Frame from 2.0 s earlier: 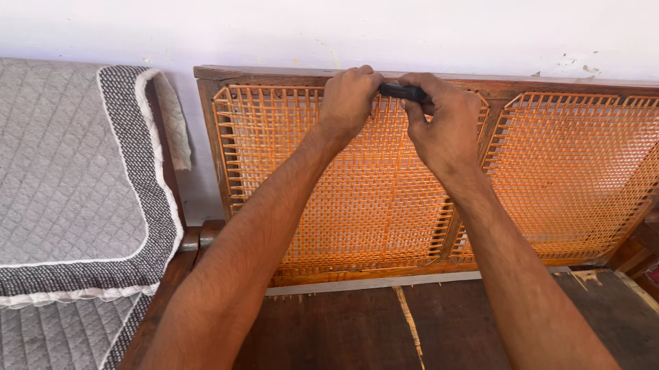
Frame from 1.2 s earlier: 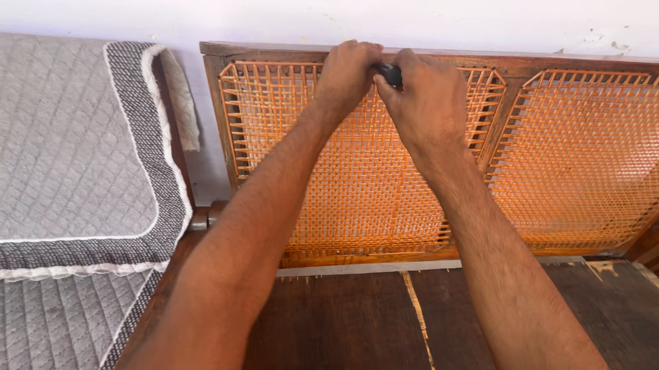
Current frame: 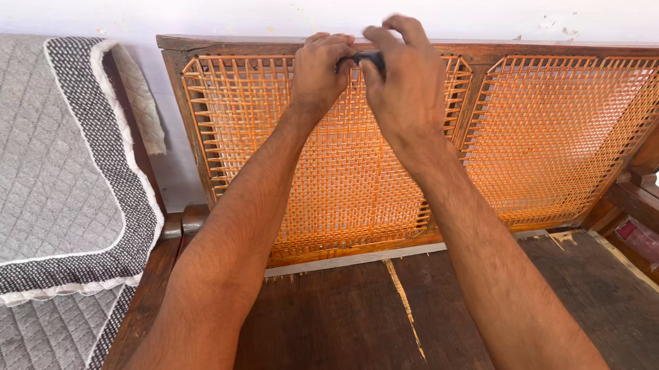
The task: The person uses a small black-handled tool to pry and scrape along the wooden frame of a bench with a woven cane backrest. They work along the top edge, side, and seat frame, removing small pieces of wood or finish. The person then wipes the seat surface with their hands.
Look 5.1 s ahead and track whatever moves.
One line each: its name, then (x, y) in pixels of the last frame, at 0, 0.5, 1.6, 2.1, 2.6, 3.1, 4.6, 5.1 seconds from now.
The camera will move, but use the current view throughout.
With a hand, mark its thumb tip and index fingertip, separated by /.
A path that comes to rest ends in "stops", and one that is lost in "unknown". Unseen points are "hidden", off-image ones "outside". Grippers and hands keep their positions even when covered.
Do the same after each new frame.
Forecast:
small black-handled tool: (369, 59) (370, 63) (345, 73) (345, 67) (351, 59) (343, 49) (353, 52) (351, 56)
left hand: (348, 60)/(351, 53) (349, 60)/(352, 52) (354, 61)/(357, 54) (347, 60)/(355, 44) (351, 59)/(355, 53) (341, 59)/(348, 54) (345, 47)/(345, 52) (341, 41)/(338, 36)
right hand: (365, 61)/(371, 33) (371, 73)/(380, 60) (331, 82)/(347, 67) (356, 70)/(345, 51) (356, 55)/(352, 40) (339, 58)/(343, 42) (348, 63)/(362, 48) (349, 66)/(356, 38)

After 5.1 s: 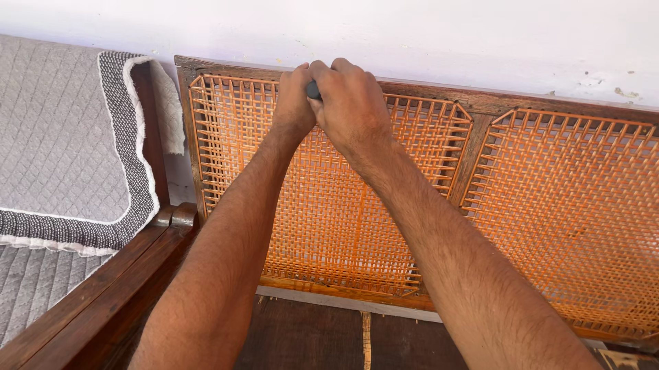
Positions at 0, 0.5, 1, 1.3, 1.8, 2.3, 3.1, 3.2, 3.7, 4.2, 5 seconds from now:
small black-handled tool: (313, 90) (316, 99) (310, 90) (320, 89) (316, 109) (309, 84) (325, 101) (325, 103) (326, 116) (313, 108) (309, 117)
left hand: (323, 80)/(321, 75) (320, 90)/(327, 81) (326, 89)/(326, 88) (328, 93)/(332, 90) (330, 97)/(336, 89) (318, 90)/(324, 84) (327, 102)/(328, 86) (324, 104)/(327, 91) (325, 98)/(326, 92) (322, 96)/(325, 89) (323, 93)/(333, 96)
right hand: (310, 99)/(319, 75) (329, 98)/(307, 85) (309, 94)/(315, 78) (320, 92)/(332, 80) (316, 131)/(313, 109) (296, 78)/(318, 74) (331, 116)/(332, 96) (333, 118)/(334, 101) (322, 130)/(337, 124) (309, 134)/(317, 113) (298, 139)/(312, 110)

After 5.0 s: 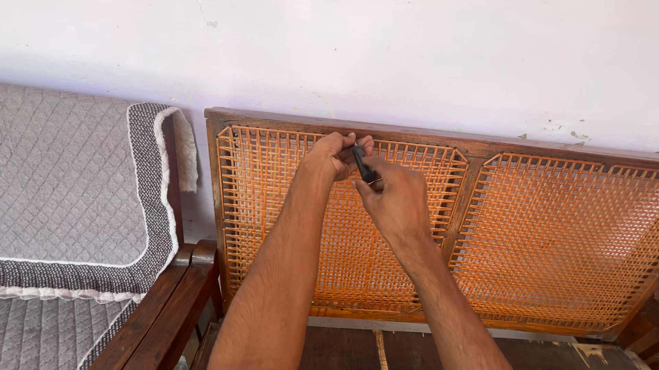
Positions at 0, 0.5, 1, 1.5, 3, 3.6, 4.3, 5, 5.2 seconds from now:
small black-handled tool: (362, 164) (364, 158) (376, 156) (375, 160) (480, 171) (476, 158) (470, 159) (480, 152) (477, 153)
left hand: (351, 135)/(359, 137) (351, 132)/(357, 134) (355, 131)/(360, 133) (356, 131)/(364, 133) (442, 148)/(455, 146) (436, 140)/(441, 141) (439, 140)/(445, 141) stops
right hand: (354, 182)/(364, 158) (360, 170)/(375, 178) (373, 165)/(385, 178) (369, 176)/(386, 170) (487, 188)/(492, 174) (485, 171)/(488, 165) (462, 164)/(471, 167) (490, 155)/(495, 164) (486, 158)/(492, 161)

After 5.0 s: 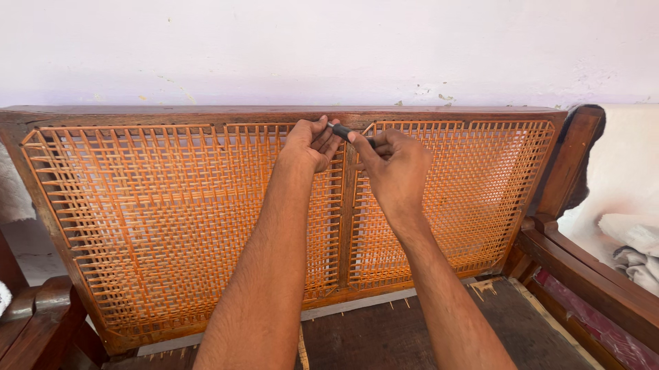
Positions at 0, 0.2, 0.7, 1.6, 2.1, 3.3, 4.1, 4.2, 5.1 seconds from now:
right hand: (354, 136)/(363, 145) (351, 140)/(359, 142) (353, 143)/(359, 131) (339, 148)/(338, 131) (343, 139)/(351, 143) (340, 144)/(345, 133) (354, 145)/(358, 130) (351, 142)/(360, 145) (353, 128)/(362, 140)

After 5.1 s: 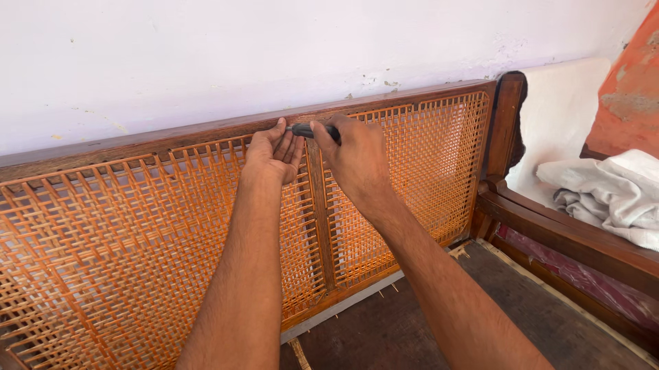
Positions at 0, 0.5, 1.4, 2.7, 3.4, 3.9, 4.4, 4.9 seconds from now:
small black-handled tool: (307, 131) (304, 134) (360, 131) (457, 105) (449, 106) (442, 97) stops
left hand: (280, 124)/(285, 125) (281, 125)/(285, 126) (325, 127)/(322, 122) (409, 102)/(410, 95) (397, 105)/(399, 97) (402, 101)/(397, 98) (401, 103)/(393, 102) (397, 103)/(395, 104)
right hand: (316, 128)/(327, 138) (309, 125)/(320, 128) (370, 140)/(359, 122) (456, 113)/(457, 97) (445, 111)/(448, 91) (433, 104)/(442, 91) (431, 98)/(448, 93) (430, 97)/(452, 92)

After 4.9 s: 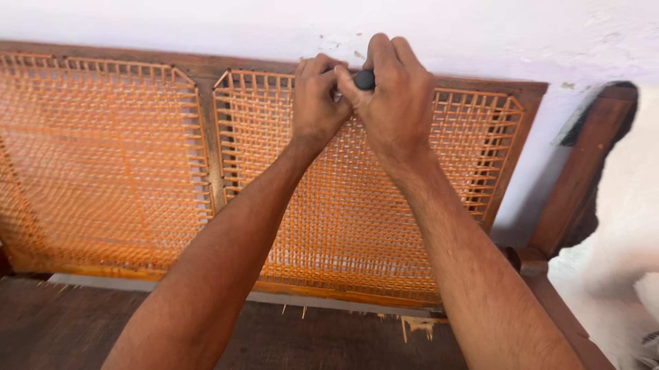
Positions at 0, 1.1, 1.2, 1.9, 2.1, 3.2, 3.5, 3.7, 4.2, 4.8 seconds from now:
small black-handled tool: (364, 80) (356, 91) (350, 88) (369, 77) (359, 76) (369, 80) (347, 91) (359, 92) (376, 97) hidden
left hand: (349, 85)/(345, 85) (353, 87)/(351, 83) (359, 87)/(348, 83) (354, 85)/(353, 79) (354, 82)/(353, 78) (351, 86)/(352, 78) (351, 85)/(357, 84) (358, 84)/(356, 80) (357, 84)/(355, 80) (371, 84)/(352, 76)
right hand: (335, 70)/(367, 69) (333, 91)/(366, 94) (333, 91)/(364, 93) (359, 82)/(377, 68) (349, 85)/(359, 65) (356, 85)/(362, 58) (365, 89)/(332, 78) (369, 96)/(355, 72) (375, 110)/(385, 84) (341, 88)/(370, 91)

